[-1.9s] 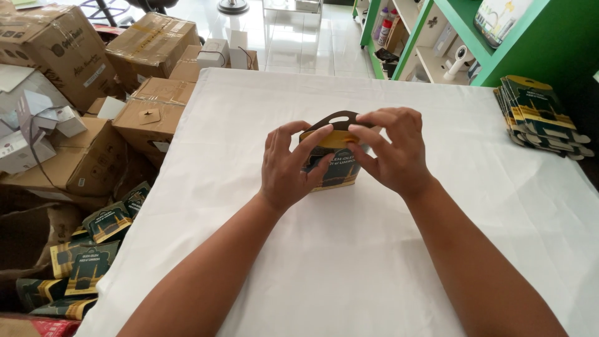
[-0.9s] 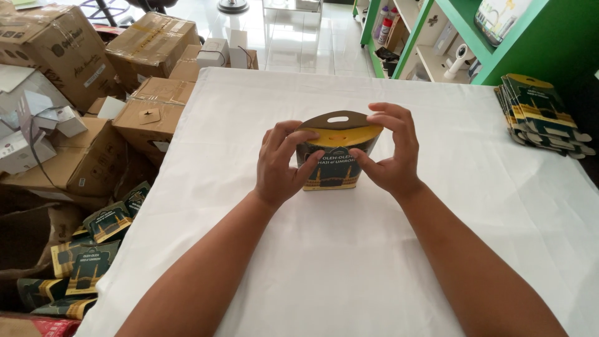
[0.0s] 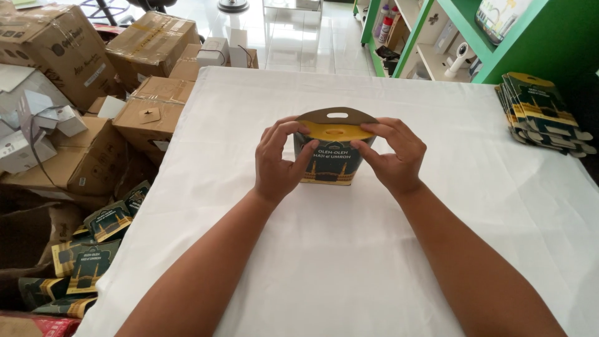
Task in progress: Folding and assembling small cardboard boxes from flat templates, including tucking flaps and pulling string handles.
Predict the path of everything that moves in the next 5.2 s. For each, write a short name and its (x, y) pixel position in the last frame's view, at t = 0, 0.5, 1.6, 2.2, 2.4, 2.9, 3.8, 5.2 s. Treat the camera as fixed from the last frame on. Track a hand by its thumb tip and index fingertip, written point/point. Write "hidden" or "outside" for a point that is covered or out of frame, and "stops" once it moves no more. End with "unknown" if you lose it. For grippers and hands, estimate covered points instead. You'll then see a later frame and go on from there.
green and gold cardboard gift box: (333, 148) (323, 135) (330, 155) (324, 156) (328, 154) (328, 153) (325, 162) (333, 152)
left hand: (315, 141)/(306, 132) (327, 156)/(318, 116) (320, 140)/(313, 139) (311, 140)/(307, 144) (315, 141)/(311, 145) (300, 128)/(312, 142) (335, 156)/(322, 139) (313, 135)/(288, 123)
right hand: (353, 140)/(364, 125) (367, 152)/(356, 114) (348, 130)/(346, 134) (359, 131)/(335, 133) (345, 135)/(338, 136) (356, 123)/(333, 135) (338, 144)/(335, 137) (343, 126)/(348, 123)

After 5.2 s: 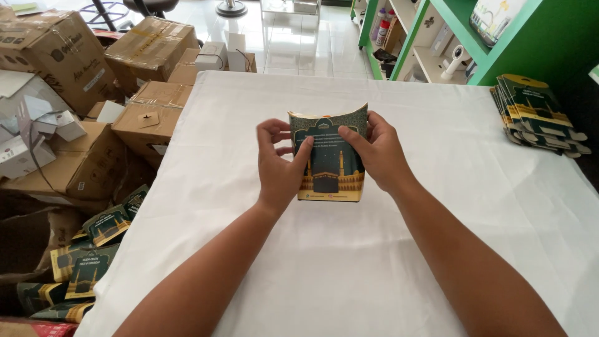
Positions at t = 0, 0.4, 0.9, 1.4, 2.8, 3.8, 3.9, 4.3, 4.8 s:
green and gold cardboard gift box: (329, 154) (315, 139) (326, 140) (320, 141) hidden hidden hidden hidden hidden
green and gold cardboard gift box: (534, 101) (534, 101) (534, 101) hidden hidden (529, 95) (527, 93) (528, 109) (517, 81)
left hand: (310, 138)/(285, 126) (321, 143)/(319, 133) (315, 140)/(310, 139) (306, 141)/(302, 145) (134, 178)/(129, 155) (338, 179)/(334, 168) (338, 177)/(334, 167) (336, 178)/(333, 168) (334, 171)/(332, 160)
right hand: (338, 128)/(343, 126) (335, 134)/(333, 114) (345, 135)/(332, 142) (387, 132)/(351, 150) (362, 137)/(336, 162) (520, 105)/(529, 96) (516, 108)/(542, 93) (507, 122)/(524, 119) (535, 100)/(533, 96)

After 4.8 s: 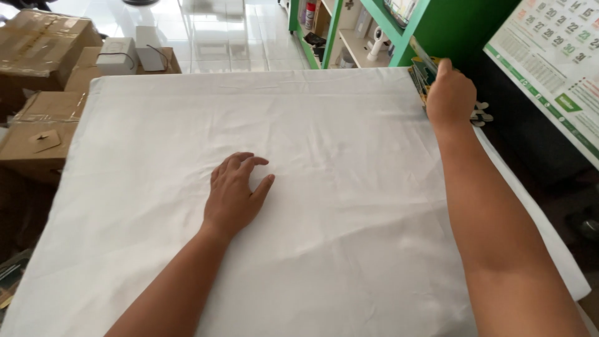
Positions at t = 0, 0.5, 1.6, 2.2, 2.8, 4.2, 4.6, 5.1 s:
green and gold cardboard gift box: (429, 64) (282, 133) (251, 146) (256, 149) (254, 153) (258, 176) stops
left hand: (269, 178)/(266, 165) (234, 148)/(249, 146) (227, 152)/(232, 149) (248, 161)/(231, 133) (282, 186)/(217, 129) (242, 176)/(238, 163) (251, 179)/(257, 161) (240, 173)/(251, 160)
right hand: (445, 80)/(443, 76) (309, 129)/(305, 123) (281, 154)/(272, 155) (268, 175)/(272, 134) (266, 203)/(271, 139) (274, 179)/(271, 147) (268, 181)/(260, 161) (281, 175)/(285, 153)

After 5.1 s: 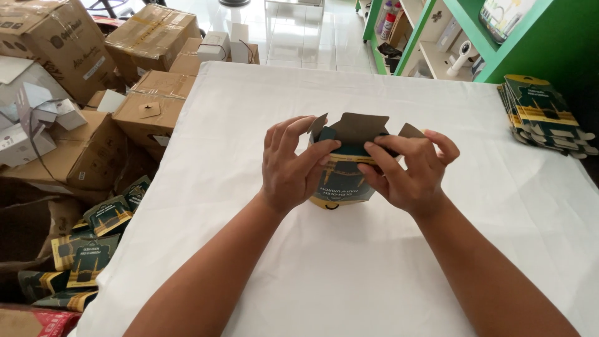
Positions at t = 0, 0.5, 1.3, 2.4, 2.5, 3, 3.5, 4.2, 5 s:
green and gold cardboard gift box: (346, 162) (348, 157) (374, 166) (362, 141) (362, 143) (353, 148) (351, 147) (354, 154) (353, 153)
left hand: (328, 155)/(337, 146) (319, 146)/(332, 136) (365, 201)/(359, 155) (370, 208)/(329, 112) (370, 215)/(330, 113) (360, 190)/(355, 171) (362, 197)/(354, 166) (355, 182)/(354, 143) (359, 185)/(354, 152)
right hand: (362, 165)/(369, 145) (363, 161)/(371, 151) (382, 139)/(401, 125) (375, 155)/(386, 143) (371, 170)/(372, 146) (365, 179)/(361, 155) (358, 185)/(369, 167) (368, 159)/(355, 154) (361, 168)/(363, 157)

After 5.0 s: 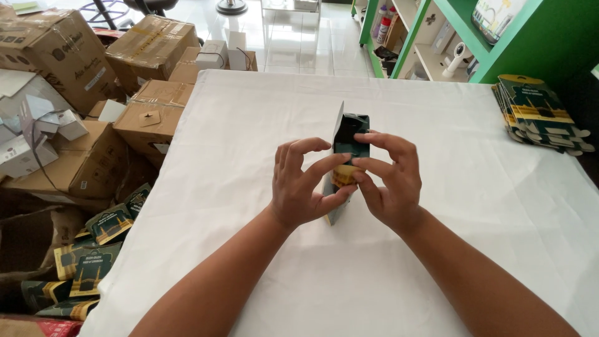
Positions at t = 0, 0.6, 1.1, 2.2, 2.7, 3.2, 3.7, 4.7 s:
green and gold cardboard gift box: (346, 157) (343, 155) (342, 144) (353, 153) (352, 154) (348, 149) (347, 149) (342, 152)
left hand: (353, 189)/(347, 156) (354, 186)/(337, 166) (336, 162)/(322, 148) (339, 172)/(337, 161) (339, 173)/(337, 162) (337, 169)/(333, 155) (330, 164)/(327, 152) (347, 168)/(345, 160)
right hand: (354, 172)/(355, 161) (352, 174)/(354, 163) (349, 193)/(350, 158) (356, 163)/(362, 171) (353, 164)/(360, 170) (347, 161)/(352, 138) (350, 164)/(350, 153) (360, 156)/(364, 136)

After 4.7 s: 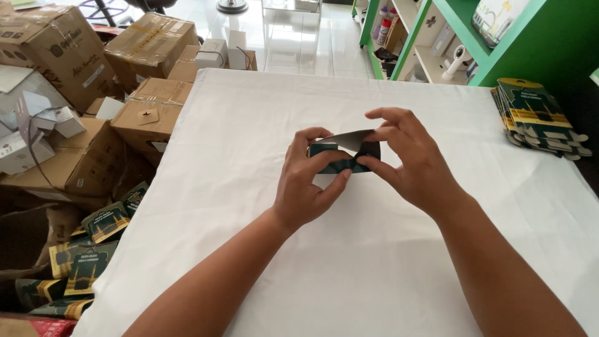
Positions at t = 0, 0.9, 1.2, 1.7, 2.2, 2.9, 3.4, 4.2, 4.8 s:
green and gold cardboard gift box: (343, 153) (340, 153) (337, 149) (341, 143) (343, 141) (350, 167) (344, 159) (347, 159) (349, 161)
left hand: (348, 169)/(345, 161) (347, 165)/(348, 159) (344, 160)/(342, 158) (325, 156)/(317, 135) (336, 162)/(312, 115) (350, 199)/(343, 164) (349, 193)/(336, 155) (341, 184)/(337, 159) (348, 186)/(346, 165)
right hand: (361, 157)/(365, 136) (347, 171)/(347, 140) (353, 169)/(356, 149) (365, 154)/(372, 132) (350, 168)/(360, 140) (365, 168)/(364, 125) (358, 161)/(358, 117) (358, 149)/(367, 134) (361, 147)/(365, 135)

